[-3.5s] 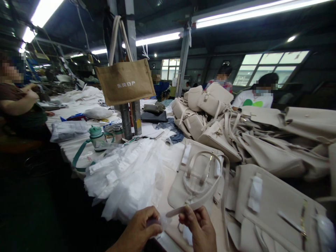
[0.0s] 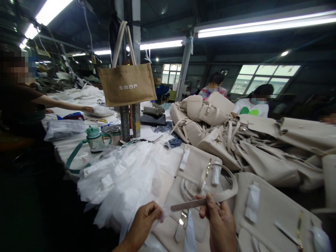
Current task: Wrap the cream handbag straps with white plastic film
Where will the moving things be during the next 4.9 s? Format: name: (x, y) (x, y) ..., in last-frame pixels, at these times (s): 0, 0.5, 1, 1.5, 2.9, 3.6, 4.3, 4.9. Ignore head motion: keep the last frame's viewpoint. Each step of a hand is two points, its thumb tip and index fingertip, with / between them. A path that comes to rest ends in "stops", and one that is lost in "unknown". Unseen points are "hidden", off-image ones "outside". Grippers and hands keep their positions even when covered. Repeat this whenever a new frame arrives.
cream handbag strap: (215, 198) (216, 201) (210, 201) (204, 212) (220, 234) (223, 237) outside outside
white plastic film sleeve: (162, 214) (163, 215) (163, 217) (169, 224) (173, 235) (160, 235) (162, 251) outside
left hand: (162, 209)/(162, 219) (162, 208)/(162, 219) (167, 212)/(169, 219) (171, 219)/(170, 231) (173, 229)/(173, 235) (145, 236)/(156, 234) outside/(156, 235) outside/(173, 251)
right hand: (209, 196)/(206, 196) (209, 197)/(206, 200) (198, 202)/(193, 203) (180, 222)/(177, 220) (184, 235)/(184, 232) (190, 231)/(185, 227) (200, 245)/(198, 244) (200, 250)/(193, 243)

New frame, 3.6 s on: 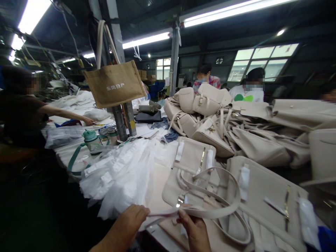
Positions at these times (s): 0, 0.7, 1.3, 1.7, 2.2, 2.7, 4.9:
cream handbag strap: (210, 213) (215, 224) (212, 225) (212, 222) (207, 215) (208, 216) (184, 226)
white plastic film sleeve: (155, 218) (154, 229) (151, 241) (148, 243) (144, 226) (143, 223) (140, 250)
left hand: (141, 220)/(151, 218) (142, 239)/(149, 217) (166, 232)/(165, 229) (171, 232)/(171, 229) (170, 244)/(173, 235) (171, 232)/(172, 238) outside
right hand: (180, 211)/(178, 209) (188, 221)/(188, 221) (188, 226)/(184, 222) (185, 225)/(183, 226) (186, 222)/(186, 227) (187, 224)/(186, 227) (175, 235)/(165, 247)

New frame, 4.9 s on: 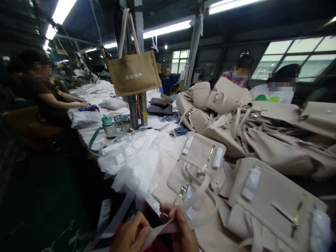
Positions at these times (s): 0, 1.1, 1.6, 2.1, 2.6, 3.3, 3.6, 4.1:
cream handbag strap: (186, 206) (179, 194) (173, 192) (175, 188) (186, 184) (190, 178) stops
white plastic film sleeve: (147, 217) (163, 217) (156, 213) (165, 199) (177, 195) (184, 193) (183, 189) (182, 186)
left hand: (151, 225)/(148, 234) (165, 205)/(161, 211) (159, 200)/(158, 206) (162, 191)/(164, 196) (171, 188)/(174, 193) (179, 177)/(181, 179) (178, 176)/(179, 180) (179, 179)/(178, 178)
right hand: (178, 211)/(168, 219) (185, 200)/(176, 197) (173, 198)/(170, 202) (180, 193)/(177, 193) (183, 187)/(181, 190) (185, 180)/(183, 185) (186, 184)/(186, 182) (197, 176)/(195, 177)

